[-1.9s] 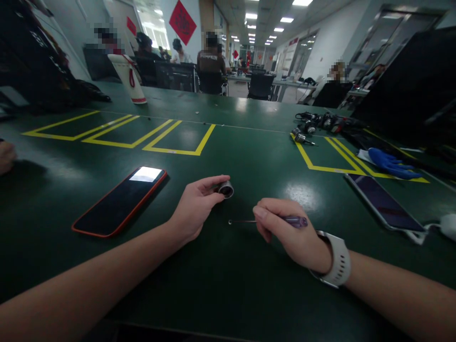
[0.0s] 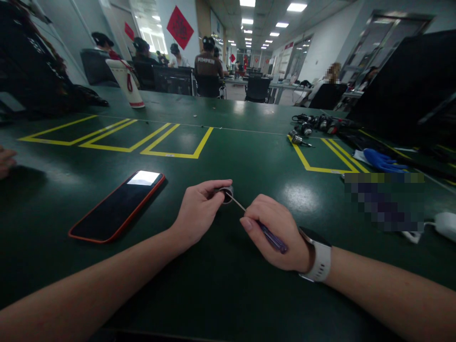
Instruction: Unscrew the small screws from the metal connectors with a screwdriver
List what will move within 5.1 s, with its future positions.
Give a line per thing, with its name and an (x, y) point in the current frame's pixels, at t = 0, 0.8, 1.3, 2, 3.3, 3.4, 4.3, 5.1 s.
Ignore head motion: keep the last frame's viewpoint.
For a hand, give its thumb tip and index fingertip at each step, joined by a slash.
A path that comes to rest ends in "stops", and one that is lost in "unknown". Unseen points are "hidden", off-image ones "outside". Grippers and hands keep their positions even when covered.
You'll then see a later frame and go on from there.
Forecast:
purple-handled screwdriver: (261, 226) (309, 157) (299, 149) (289, 141) (254, 187) (254, 187) (274, 187) (266, 196)
round metal connector: (226, 195) hidden hidden hidden (304, 153) stops
round metal connector: hidden hidden hidden (287, 137) (236, 196) (237, 195) (223, 177) (221, 176)
left hand: (228, 191)/(233, 182) (244, 207)/(246, 187) (243, 207)/(246, 192) (240, 210)/(246, 195) (232, 205)/(243, 186) (231, 205)/(245, 187) (224, 182)/(219, 166) (224, 182)/(221, 166)
right hand: (244, 224)/(246, 233) (303, 159)/(300, 152) (297, 141)/(300, 135) (284, 149)/(283, 142) (252, 204)/(247, 189) (252, 202)/(247, 188) (260, 174)/(261, 197) (255, 192)/(253, 205)

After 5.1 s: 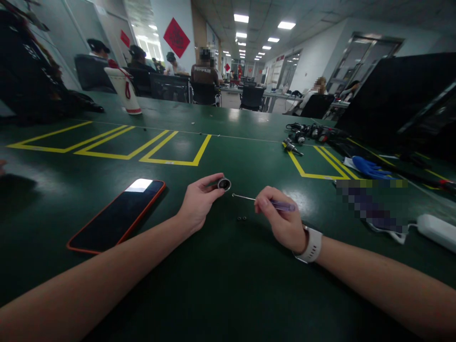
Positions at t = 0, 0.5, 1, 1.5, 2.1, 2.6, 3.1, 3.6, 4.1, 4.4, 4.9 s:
purple-handled screwdriver: (269, 203) (252, 210) (248, 217) (250, 218) (277, 207) (272, 202) (268, 197) (262, 193) (266, 221) (258, 223) (249, 215)
right hand: (259, 200)/(257, 212) (243, 212)/(240, 214) (238, 220)/(236, 221) (240, 219)/(238, 221) (263, 197)/(267, 218) (258, 191)/(266, 213) (260, 182)/(264, 197) (253, 177)/(257, 192) (249, 214)/(258, 228) (246, 224)/(245, 225) (240, 216)/(236, 215)

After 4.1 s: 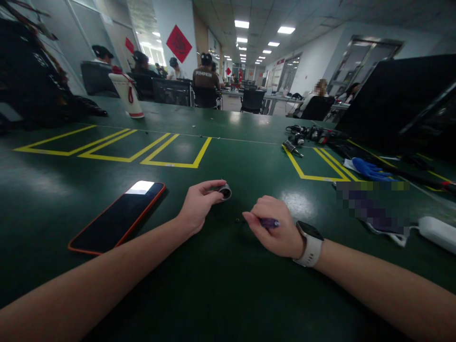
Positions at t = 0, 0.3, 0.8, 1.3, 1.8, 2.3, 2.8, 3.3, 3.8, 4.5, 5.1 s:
purple-handled screwdriver: (262, 222) (255, 225) (247, 217) (246, 217) (244, 220) (263, 218) (265, 209) (267, 203) (248, 210) (243, 215) (243, 216)
right hand: (246, 216)/(255, 229) (243, 226)/(242, 227) (237, 217)/(234, 217) (236, 217)/(234, 216) (235, 220)/(233, 218) (247, 214)/(249, 225) (249, 201)/(255, 221) (255, 190)/(258, 211) (239, 213)/(234, 210) (235, 219)/(230, 217) (235, 220)/(230, 217)

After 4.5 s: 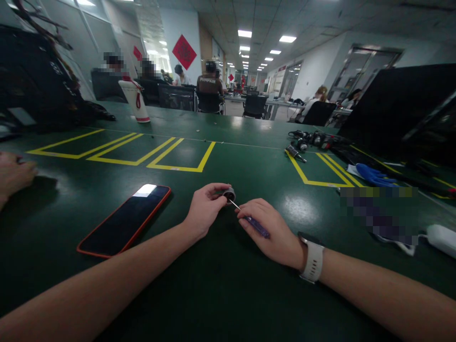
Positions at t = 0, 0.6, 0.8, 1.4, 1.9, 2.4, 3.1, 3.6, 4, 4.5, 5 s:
purple-handled screwdriver: (250, 219) (250, 221) (248, 221) (250, 222) (250, 223) (250, 224) (249, 223) (264, 222) (258, 208) (253, 203) (299, 172)
round metal connector: (229, 196) (227, 195) (228, 195) (229, 196) (228, 197) (229, 197) (229, 197) (230, 199) (231, 201) (246, 207) hidden
left hand: (230, 198)/(231, 187) (230, 197)/(232, 188) (231, 197)/(233, 188) (230, 197)/(234, 189) (231, 197)/(234, 189) (232, 198)/(234, 190) (234, 197)/(235, 190) (232, 198)/(233, 191) (232, 203)/(236, 192) (243, 215)/(244, 191) (243, 218)/(246, 196)
right hand: (241, 223)/(237, 222) (241, 225)/(236, 222) (242, 225)/(236, 223) (243, 226)/(236, 224) (243, 226)/(237, 223) (243, 227)/(237, 223) (243, 226)/(236, 223) (252, 223)/(242, 219) (246, 221)/(243, 211) (249, 213)/(244, 208) (300, 176)/(296, 168)

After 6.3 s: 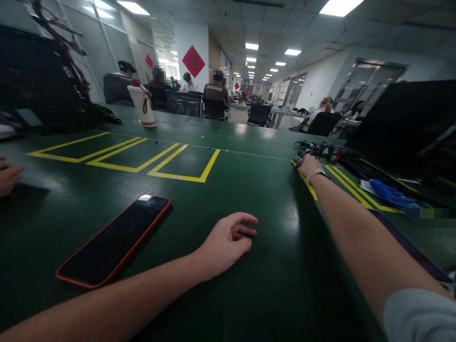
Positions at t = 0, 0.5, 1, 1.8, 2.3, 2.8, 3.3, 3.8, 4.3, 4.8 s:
purple-handled screwdriver: hidden (291, 165) (269, 210) (286, 270) (283, 242) (290, 253) (292, 260) (288, 247) (286, 262) (283, 281)
round metal connector: hidden (282, 171) (242, 219) (233, 231) (234, 232) (236, 234) stops
left hand: (251, 244)/(257, 224) (253, 236)/(255, 217) (254, 230)/(254, 204) (246, 230)/(240, 233) (247, 234)/(242, 238) (247, 235)/(243, 239) (248, 237)/(244, 241) (251, 239)/(245, 242) stops
right hand: (297, 164)/(301, 160) (279, 177)/(283, 169) (251, 241)/(255, 211) (262, 261)/(266, 281) (266, 229)/(260, 250) (268, 239)/(267, 265) (271, 244)/(267, 268) (271, 231)/(268, 256) (266, 250)/(261, 272) (266, 275)/(261, 289)

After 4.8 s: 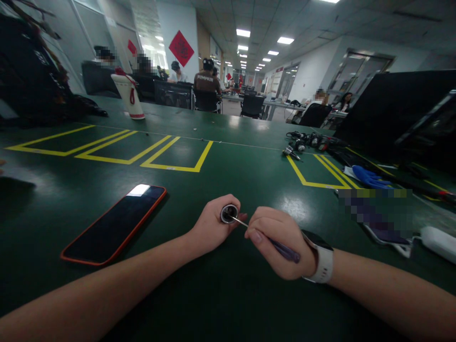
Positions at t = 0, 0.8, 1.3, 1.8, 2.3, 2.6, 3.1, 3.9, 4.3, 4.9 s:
purple-handled screwdriver: (266, 239) (271, 228) (263, 254) (274, 226) (272, 215) (272, 214) (270, 210) (266, 239) (265, 241) (261, 252)
right hand: (253, 236)/(249, 248) (257, 222)/(253, 240) (249, 255)/(249, 260) (260, 220)/(258, 239) (258, 205)/(254, 226) (259, 205)/(255, 225) (257, 199)/(256, 218) (254, 231)/(254, 248) (249, 235)/(251, 249) (246, 249)/(247, 256)

